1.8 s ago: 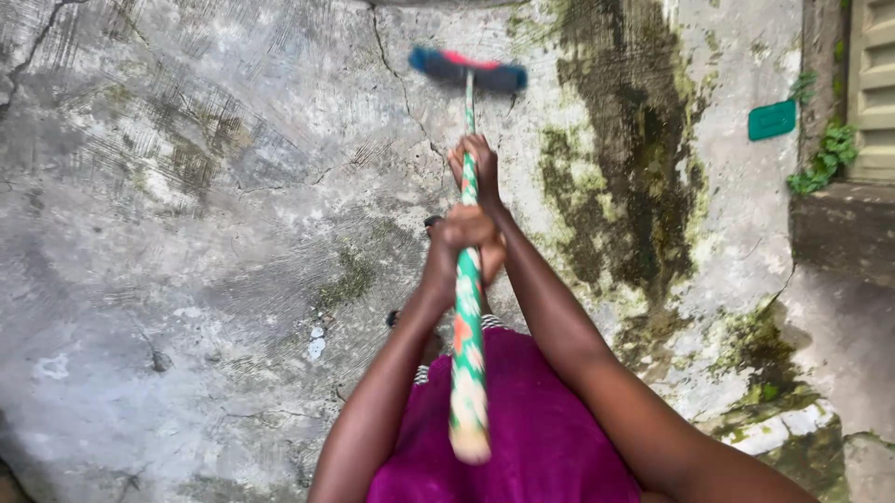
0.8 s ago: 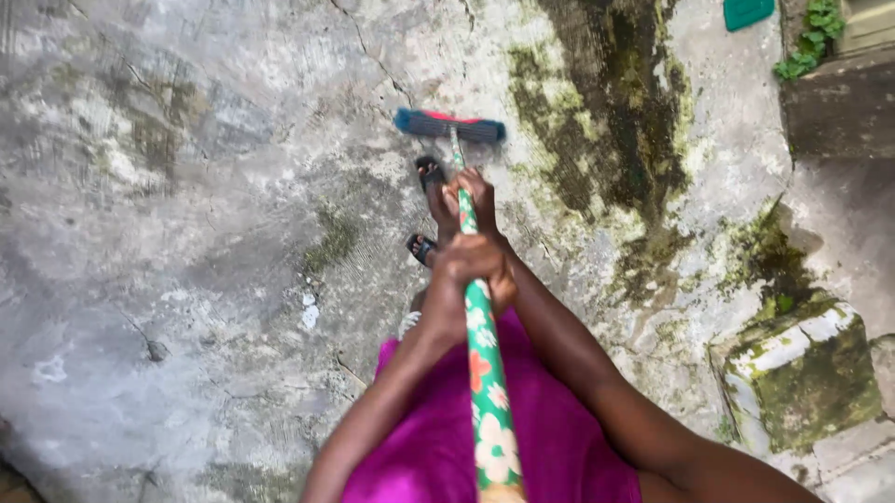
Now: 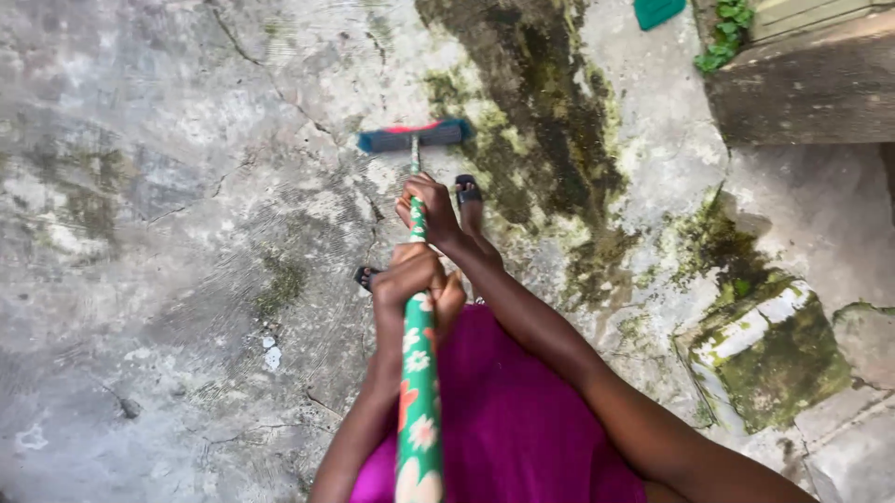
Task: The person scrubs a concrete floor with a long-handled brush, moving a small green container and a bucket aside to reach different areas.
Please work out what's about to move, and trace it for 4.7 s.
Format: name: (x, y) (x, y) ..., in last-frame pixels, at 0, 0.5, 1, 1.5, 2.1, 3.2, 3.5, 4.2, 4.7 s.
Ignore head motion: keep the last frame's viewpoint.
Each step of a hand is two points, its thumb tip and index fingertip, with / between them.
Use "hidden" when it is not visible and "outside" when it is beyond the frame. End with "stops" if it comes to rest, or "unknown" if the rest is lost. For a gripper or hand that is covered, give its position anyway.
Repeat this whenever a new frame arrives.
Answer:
long brush with green floral handle: (417, 217) (521, 120) (493, 185) (453, 162) outside outside outside outside (688, 66)
small green plastic container: (659, 10) (659, 10) (659, 10) (659, 10) (659, 10) (659, 10) (659, 10) (659, 10) (639, 96)
left hand: (455, 288)/(431, 304) (581, 182)/(567, 192) (548, 246)/(530, 260) (500, 202)/(480, 221) outside outside outside outside (771, 107)/(756, 96)
right hand: (400, 209)/(416, 207) (487, 104)/(490, 94) (455, 181)/(472, 183) (434, 150)/(448, 157) outside outside outside outside (625, 76)/(637, 83)

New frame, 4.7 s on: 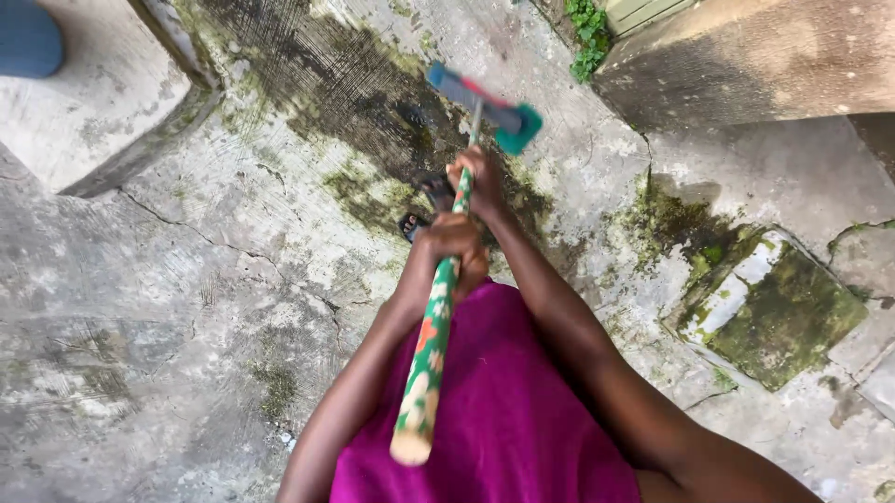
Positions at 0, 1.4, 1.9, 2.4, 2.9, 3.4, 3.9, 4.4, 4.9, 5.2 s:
long brush with green floral handle: (463, 190) (573, 197) (631, 193) (638, 246) (623, 268) (571, 284) (541, 336) (490, 367) (479, 272) (464, 363)
small green plastic container: (519, 129) (490, 265) stops
left hand: (481, 275)/(461, 275) (594, 268)/(585, 271) (650, 277)/(648, 272) (721, 328)/(695, 329) (680, 350)/(670, 353) (614, 376)/(602, 386) (585, 444)/(568, 457) (546, 490)/(530, 500) (518, 350)/(499, 361) (524, 476)/(501, 487)
right hand: (450, 172)/(462, 176) (545, 175)/(554, 183) (593, 162)/(602, 172) (587, 215)/(595, 223) (581, 229)/(588, 237) (542, 244)/(551, 253) (507, 288)/(517, 290) (460, 330)/(475, 330) (458, 238)/(471, 241) (436, 326)/(453, 326)

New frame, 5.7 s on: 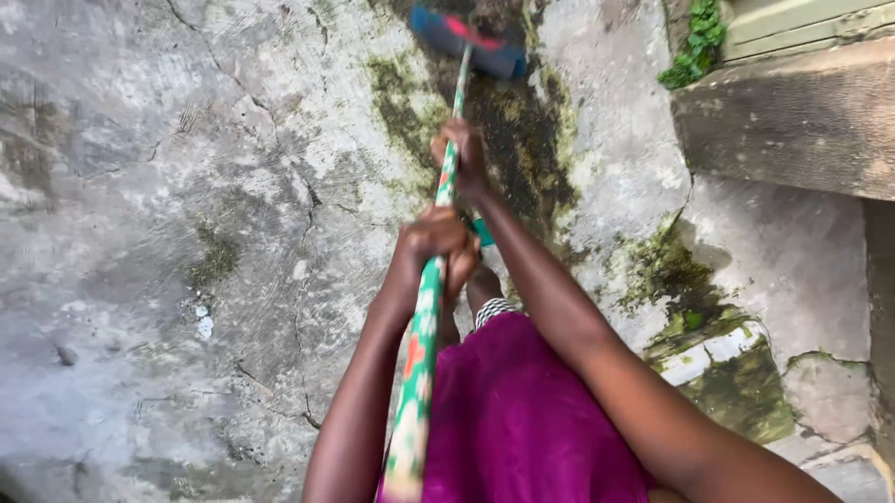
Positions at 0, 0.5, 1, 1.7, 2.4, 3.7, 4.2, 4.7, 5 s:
long brush with green floral handle: (449, 168) (397, 153) (305, 241) (253, 213) (224, 244) (507, 383) (466, 413) (499, 391) (499, 461)
small green plastic container: (482, 231) (482, 231) (482, 231) (482, 231) (482, 231) (482, 231) (446, 257) (409, 265) (409, 265)
left hand: (470, 248)/(447, 262) (418, 235)/(394, 252) (281, 327)/(242, 342) (240, 281)/(219, 301) (192, 311)/(175, 342) (502, 488)/(487, 486) outside (485, 488)/(477, 487) outside
right hand: (433, 138)/(441, 153) (390, 117)/(402, 130) (320, 220)/(337, 223) (260, 190)/(280, 190) (245, 209)/(266, 217) (496, 326)/(503, 330) (453, 354)/(459, 356) (486, 337)/(492, 345) (475, 408)/(483, 403)

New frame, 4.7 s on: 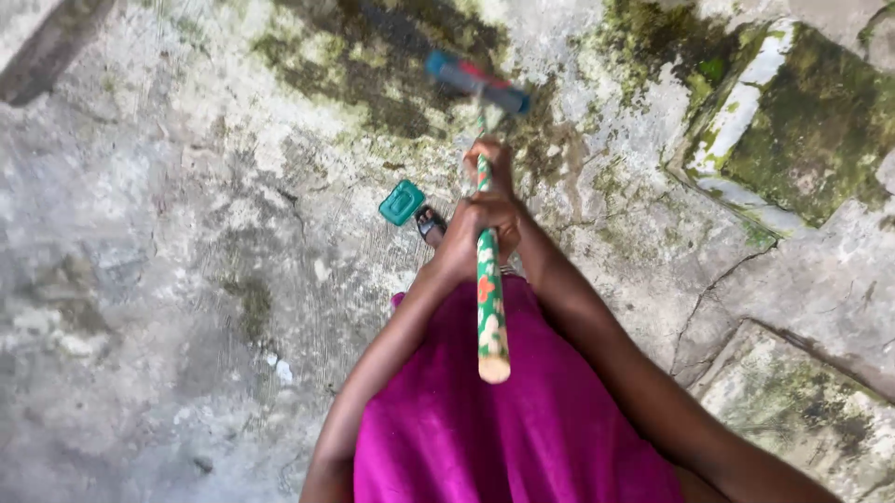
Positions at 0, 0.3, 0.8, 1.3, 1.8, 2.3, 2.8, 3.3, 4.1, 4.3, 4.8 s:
long brush with green floral handle: (484, 173) (492, 196) (593, 165) (805, 66) outside outside outside outside outside outside outside
left hand: (507, 242)/(493, 239) (529, 251)/(511, 253) (647, 221)/(632, 222) outside outside outside outside outside outside outside outside
right hand: (461, 161)/(473, 165) (466, 198)/(472, 190) (596, 181)/(591, 168) (712, 69)/(725, 69) outside outside outside outside outside outside outside

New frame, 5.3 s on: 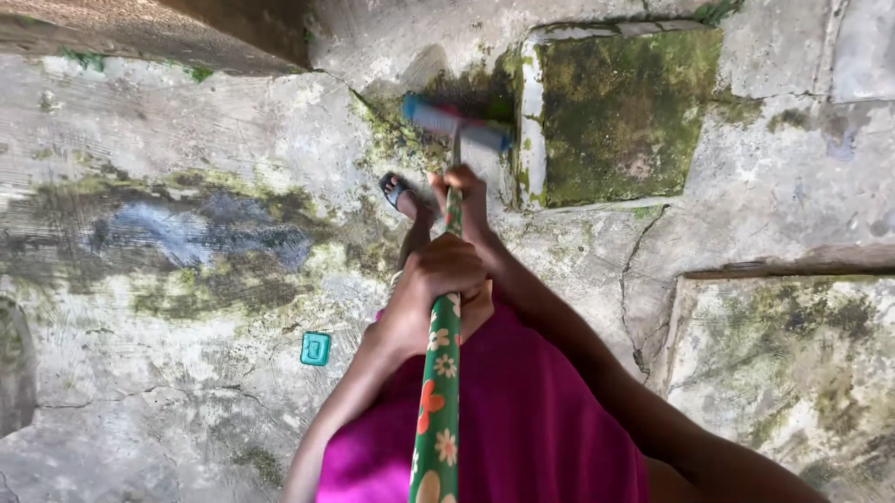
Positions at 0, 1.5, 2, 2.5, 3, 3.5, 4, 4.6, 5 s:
long brush with green floral handle: (453, 210) (374, 227) (378, 186) (336, 282) (362, 331) (344, 330) (412, 373) (462, 377) (493, 324)
left hand: (477, 295)/(456, 303) (404, 311)/(392, 320) (405, 255)/(401, 271) (360, 370)/(352, 386) (396, 397)/(380, 414) (365, 403)/(351, 419) (433, 469)/(424, 473) (509, 474)/(496, 482) (525, 424)/(511, 426)
right hand: (438, 180)/(440, 193) (357, 213)/(372, 214) (361, 168)/(369, 166) (327, 255)/(343, 255) (346, 318)/(363, 307) (335, 302)/(342, 288) (397, 324)/(405, 329) (442, 327)/(445, 329) (476, 269)/(476, 279)

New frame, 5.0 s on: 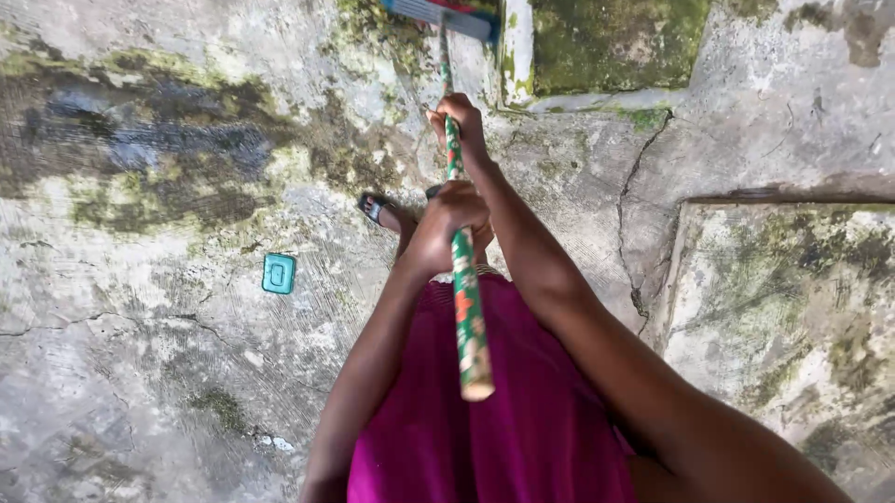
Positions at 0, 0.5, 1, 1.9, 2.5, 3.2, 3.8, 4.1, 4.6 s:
long brush with green floral handle: (453, 145) (453, 235) (455, 259) (426, 399) (429, 384) (406, 294) (353, 325) (409, 336) (442, 394)
left hand: (484, 239)/(465, 235) (482, 314)/(467, 324) (478, 336)/(461, 346) outside (454, 495)/(435, 501) (426, 354)/(416, 369) (362, 406)/(362, 434) (441, 406)/(436, 427) (475, 469)/(454, 481)
right hand: (440, 109)/(441, 121) (429, 210)/(445, 219) (451, 213)/(449, 221) (406, 350)/(425, 348) (414, 330)/(419, 332) (397, 255)/(404, 257) (351, 282)/(360, 281) (390, 292)/(400, 289) (430, 344)/(433, 345)

